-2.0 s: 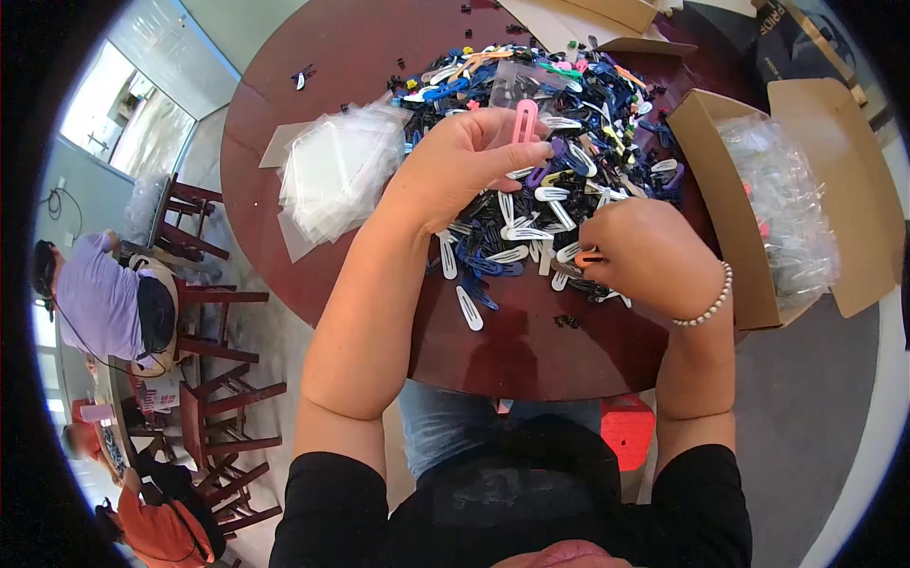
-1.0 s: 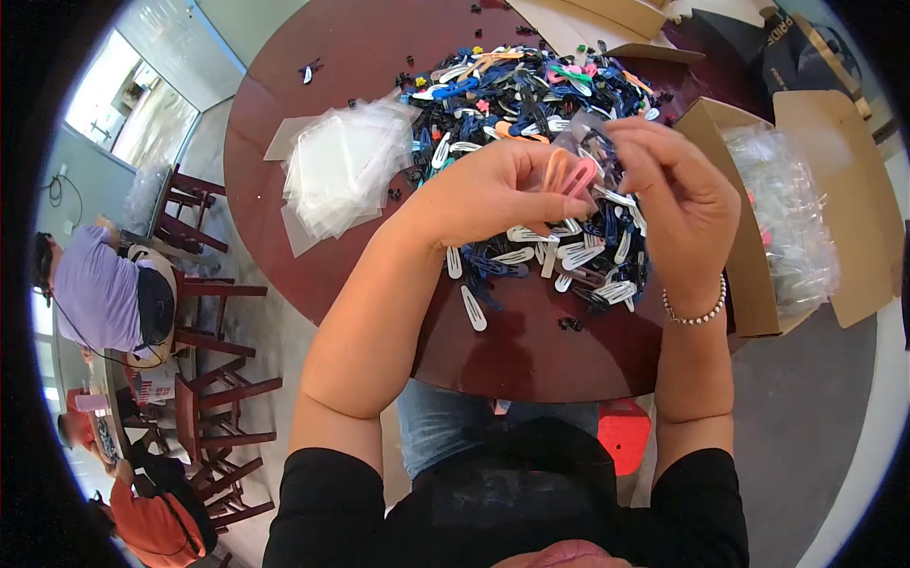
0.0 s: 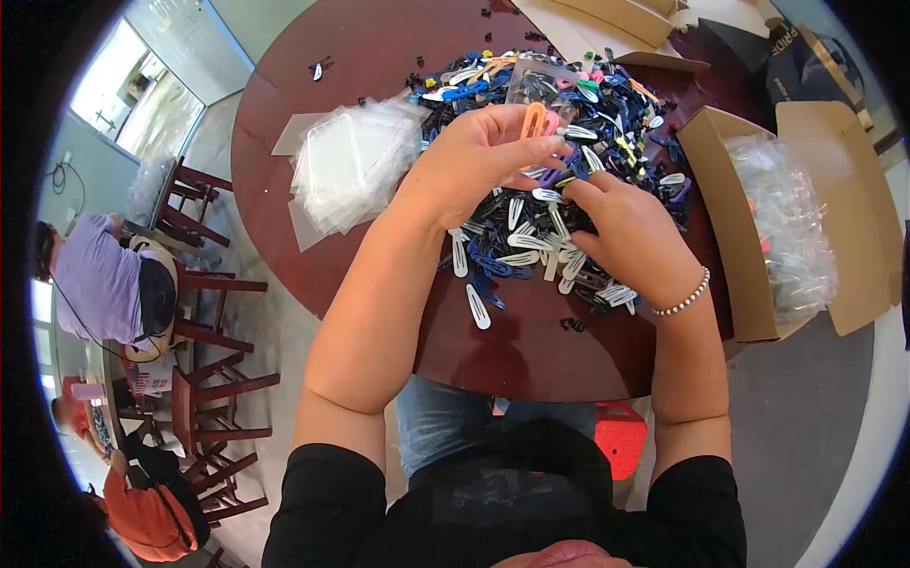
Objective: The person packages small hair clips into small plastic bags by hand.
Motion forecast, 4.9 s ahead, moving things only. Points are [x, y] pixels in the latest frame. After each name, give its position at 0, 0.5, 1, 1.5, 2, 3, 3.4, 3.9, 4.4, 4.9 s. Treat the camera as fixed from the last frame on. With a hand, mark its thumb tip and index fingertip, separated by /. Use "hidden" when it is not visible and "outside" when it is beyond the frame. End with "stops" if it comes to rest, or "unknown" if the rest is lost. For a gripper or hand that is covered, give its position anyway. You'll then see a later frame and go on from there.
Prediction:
small clear plastic bag: [540, 99] [550, 106] [548, 104] [547, 100] [548, 109] [559, 115] [580, 143] [581, 136] [723, 119] [767, 170]
orange snap hair clip: [533, 122] [540, 130] [537, 127] [536, 126] [536, 123] [545, 138] [568, 164] [576, 164] [724, 141] hidden
pink snap hair clip: [549, 126] [556, 133] [554, 131] [552, 130] [552, 128] [561, 142] [582, 171] [590, 172] [721, 149] hidden
small black claw clips: [573, 325] [573, 325] [573, 325] [573, 325] [573, 325] [537, 327] [595, 140] hidden hidden hidden
left hand: [561, 138]/[563, 131] [568, 150]/[565, 135] [566, 147]/[563, 132] [564, 144]/[565, 136] [562, 142]/[564, 132] [575, 164]/[569, 160] [587, 188]/[591, 174] [587, 184]/[597, 173] [584, 179]/[590, 173] [583, 184]/[589, 174]
right hand: [583, 239]/[579, 204] [574, 227]/[577, 205] [583, 190]/[587, 179] [534, 328]/[528, 321] [610, 321]/[597, 309] [538, 340]/[534, 322] [607, 163]/[611, 136] [627, 134]/[636, 86] [751, 111]/[749, 112] [780, 180]/[787, 181]

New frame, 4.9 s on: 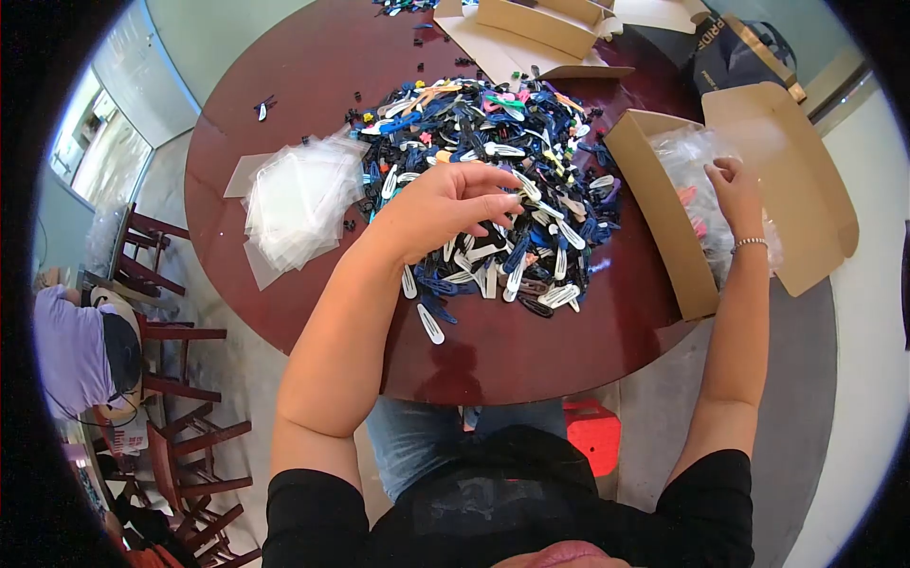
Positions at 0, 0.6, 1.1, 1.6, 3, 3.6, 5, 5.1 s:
small clear plastic bag: hidden hidden hidden hidden [516, 161] [508, 156] [511, 195] [512, 193]
left hand: [511, 199]/[518, 189] [432, 120]/[444, 125] [472, 159]/[465, 150] [463, 154]/[453, 154] [483, 166]/[493, 165] [488, 175]/[490, 181] [498, 203]/[495, 199] [499, 206]/[496, 204]
right hand: [708, 165]/[715, 166] [507, 266]/[502, 246] [374, 228]/[348, 196] [364, 157]/[357, 153] [565, 164]/[563, 158] [549, 170]/[541, 153] [527, 200]/[534, 190] [530, 195]/[538, 189]

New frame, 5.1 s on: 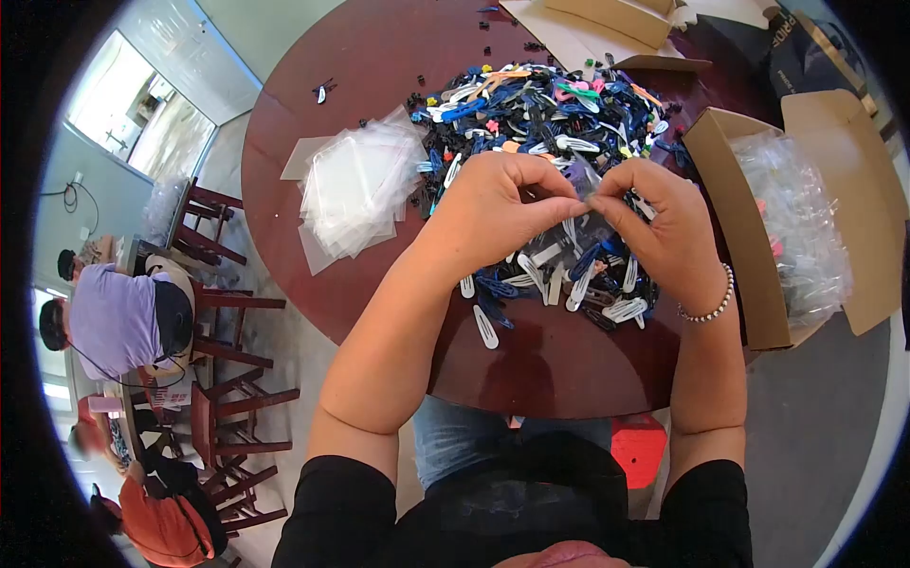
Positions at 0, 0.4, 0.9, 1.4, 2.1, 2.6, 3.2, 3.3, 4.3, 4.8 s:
small clear plastic bag: [583, 196] [588, 201] [597, 178] [583, 210] [536, 135] [534, 128] [541, 153] [561, 162] [533, 123] [556, 144]
purple snap hair clip: [572, 177] [572, 177] [572, 177] [572, 177] [572, 177] [567, 187] [609, 154] [612, 159] [564, 167] [543, 171]
brown snap hair clip: hidden hidden hidden hidden [599, 300] [599, 300] [599, 300] [599, 300] [620, 222] [628, 178]
left hand: [568, 209]/[565, 206] [568, 214]/[566, 211] [557, 214]/[576, 188] [555, 249]/[585, 194] [552, 193]/[547, 170] [556, 176]/[541, 162] [551, 204]/[551, 173] [562, 212]/[555, 183] [557, 175]/[553, 156] [568, 200]/[565, 172]
right hand: [603, 200]/[612, 194] [597, 208]/[601, 195] [594, 224]/[588, 205] [575, 243]/[562, 225] [667, 156]/[661, 137] [586, 194]/[577, 176] [633, 174]/[631, 156] [631, 176]/[630, 159] [599, 291]/[605, 282] [630, 187]/[635, 181]

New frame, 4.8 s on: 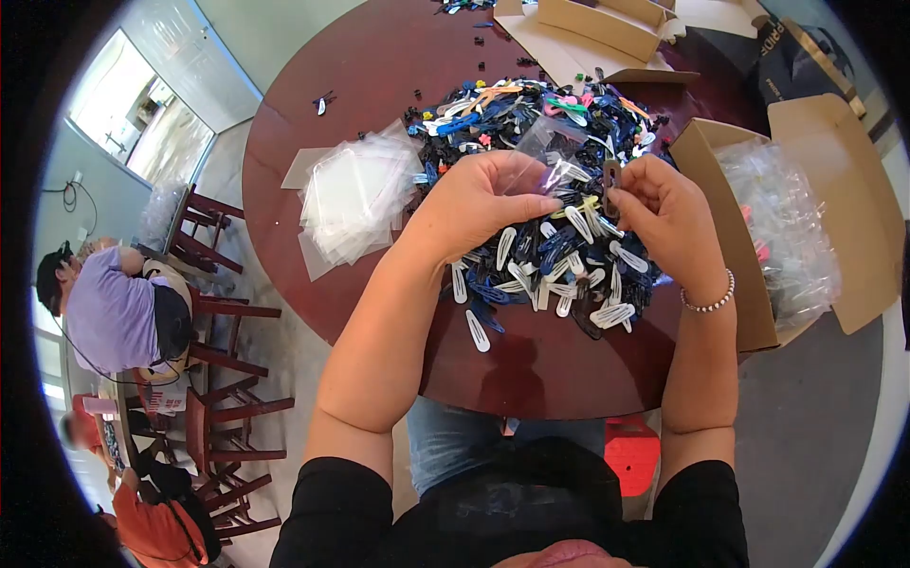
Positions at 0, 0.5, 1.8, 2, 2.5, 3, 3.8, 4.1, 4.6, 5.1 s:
small clear plastic bag: [543, 156] [568, 193] [552, 165] [552, 163] [559, 168] [569, 185] [559, 172] [547, 161] [552, 163] [560, 163]
purple snap hair clip: [529, 180] [565, 213] [547, 192] [548, 192] [551, 194] [556, 204] [545, 192] [543, 186] [528, 195] [526, 191]
brown snap hair clip: [611, 187] [593, 173] hidden hidden hidden hidden hidden hidden hidden hidden
small black claw clip: hidden hidden hidden hidden [610, 234] [621, 183] hidden hidden hidden hidden
left hand: [554, 208]/[552, 183] [572, 242]/[577, 214] [557, 203]/[563, 186] [557, 203]/[563, 187] [563, 210]/[568, 195] [564, 236]/[569, 213] [566, 206]/[572, 192] [554, 193]/[559, 185] [573, 204]/[580, 184] [569, 210]/[572, 192]
right hand: [614, 196]/[618, 190] [598, 191]/[599, 178] [617, 258]/[601, 234] [621, 259]/[608, 239] [619, 247]/[611, 231] [628, 199]/[630, 183] [618, 195]/[611, 181] [564, 296]/[553, 275] [603, 324]/[595, 311] [602, 286]/[597, 273]

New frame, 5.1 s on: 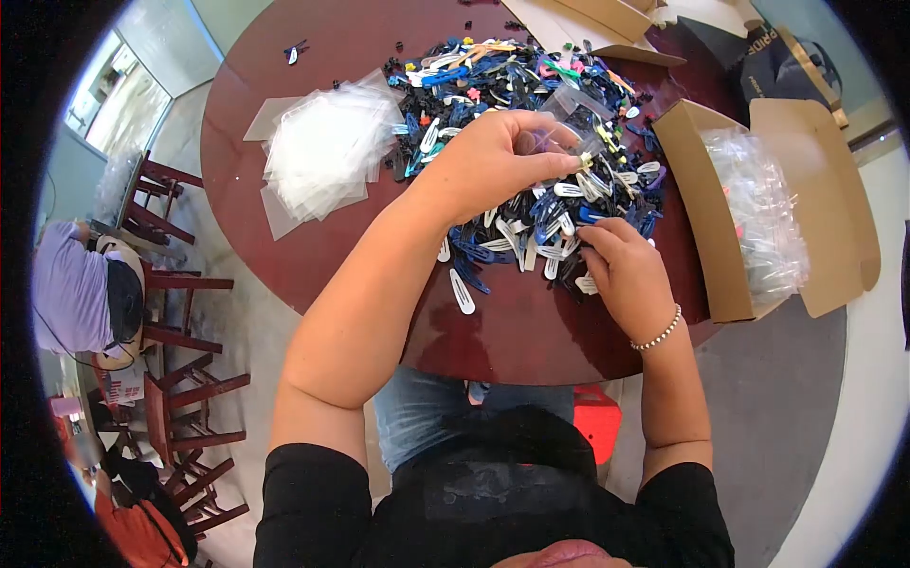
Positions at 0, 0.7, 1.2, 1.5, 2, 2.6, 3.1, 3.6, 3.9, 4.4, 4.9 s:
small clear plastic bag: [564, 121] [574, 135] [567, 124] [545, 111] [574, 142] [581, 164] [752, 117] [724, 143] hidden hidden hidden
purple snap hair clip: [537, 142] [544, 154] [540, 146] [525, 134] [548, 168] [566, 177] hidden hidden hidden hidden hidden
small black claw clip: hidden hidden hidden [603, 239] [645, 157] hidden hidden hidden hidden hidden hidden
left hand: [572, 168]/[572, 151] [575, 183]/[578, 164] [572, 172]/[575, 153] [560, 145]/[560, 134] [575, 156]/[584, 153] [578, 186]/[586, 174] [584, 179]/[580, 164] [571, 180]/[578, 166] [579, 182]/[574, 169] [575, 190]/[574, 172] [572, 194]/[571, 174]
right hand: [592, 249]/[588, 235] [624, 162]/[620, 134] [631, 166]/[627, 153] [604, 248]/[603, 229] [641, 165]/[649, 158] [597, 190]/[600, 175] [780, 115]/[775, 123] [732, 137]/[741, 132] [714, 145]/[703, 114] [692, 190]/[682, 155] [709, 185]/[709, 162]

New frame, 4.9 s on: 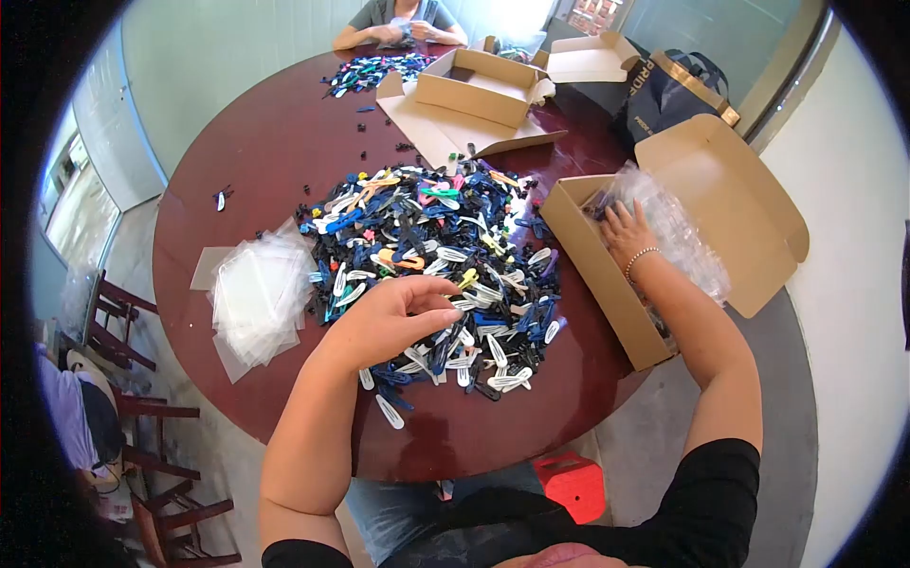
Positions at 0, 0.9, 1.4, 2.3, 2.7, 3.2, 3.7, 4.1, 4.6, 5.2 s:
small clear plastic bag: hidden hidden hidden [316, 267] [412, 222] [433, 229] [434, 234] [431, 235] [448, 250] [452, 292]
heap of filled plastic bags: [665, 239] [633, 263] [657, 255] stops
left hand: [453, 317]/[455, 296] [459, 320]/[457, 300] [400, 291]/[385, 297] [383, 276]/[378, 274] [369, 239]/[352, 223] [408, 252]/[416, 260] [410, 255]/[417, 266] [412, 257]/[419, 264] [429, 277]/[440, 271] [444, 350]/[460, 281]
right hand: [608, 246]/[605, 223] [619, 211]/[615, 194] [322, 300]/[295, 279] [344, 266]/[331, 258] [443, 242]/[446, 248] [481, 240]/[468, 245] [467, 247]/[474, 241] [471, 253]/[467, 242] [480, 253]/[470, 249] [443, 332]/[436, 327]

